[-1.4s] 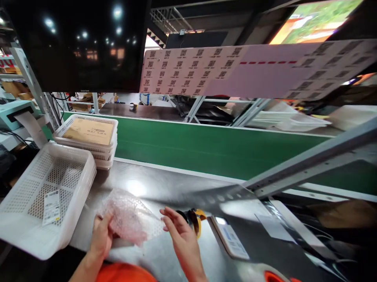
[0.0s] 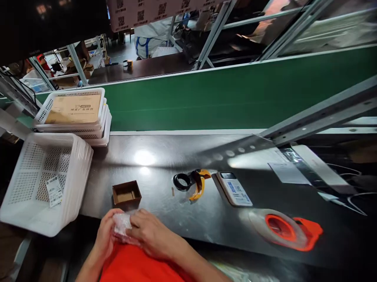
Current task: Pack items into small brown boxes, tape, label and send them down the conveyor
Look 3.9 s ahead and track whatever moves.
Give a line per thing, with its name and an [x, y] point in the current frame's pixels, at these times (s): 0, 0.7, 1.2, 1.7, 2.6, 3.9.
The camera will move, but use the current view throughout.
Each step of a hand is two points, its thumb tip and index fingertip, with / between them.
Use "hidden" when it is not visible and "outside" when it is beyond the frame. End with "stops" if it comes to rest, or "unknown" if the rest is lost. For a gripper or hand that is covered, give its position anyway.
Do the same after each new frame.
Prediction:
bubble-wrapped item: [122, 225] [119, 192] hidden hidden hidden hidden
small brown cardboard box: [127, 195] [122, 197] [125, 197] [134, 193] [133, 190] [138, 203]
orange tape dispenser with clear tape: [282, 230] [282, 230] [282, 230] [282, 230] [282, 230] [196, 220]
left hand: [120, 217]/[122, 213] [109, 188]/[112, 185] [129, 205]/[121, 184] [131, 205]/[127, 185] [134, 199]/[136, 187] [130, 206]/[136, 196]
right hand: [131, 240]/[129, 238] [127, 195]/[124, 192] unknown

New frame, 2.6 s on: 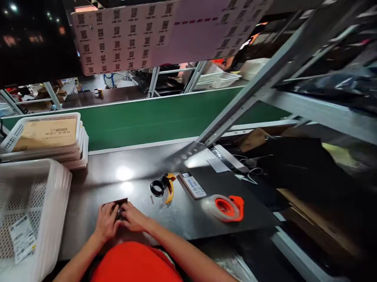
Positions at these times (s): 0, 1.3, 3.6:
small brown cardboard box: [117, 209] [123, 223] [115, 224]
orange tape dispenser with clear tape: [224, 208] [173, 222] [123, 226]
left hand: [119, 219]/[119, 206] [115, 228]/[121, 215] [107, 211]/[109, 214]
right hand: [122, 224]/[121, 219] [179, 227]/[172, 209] [134, 230]/[124, 218]

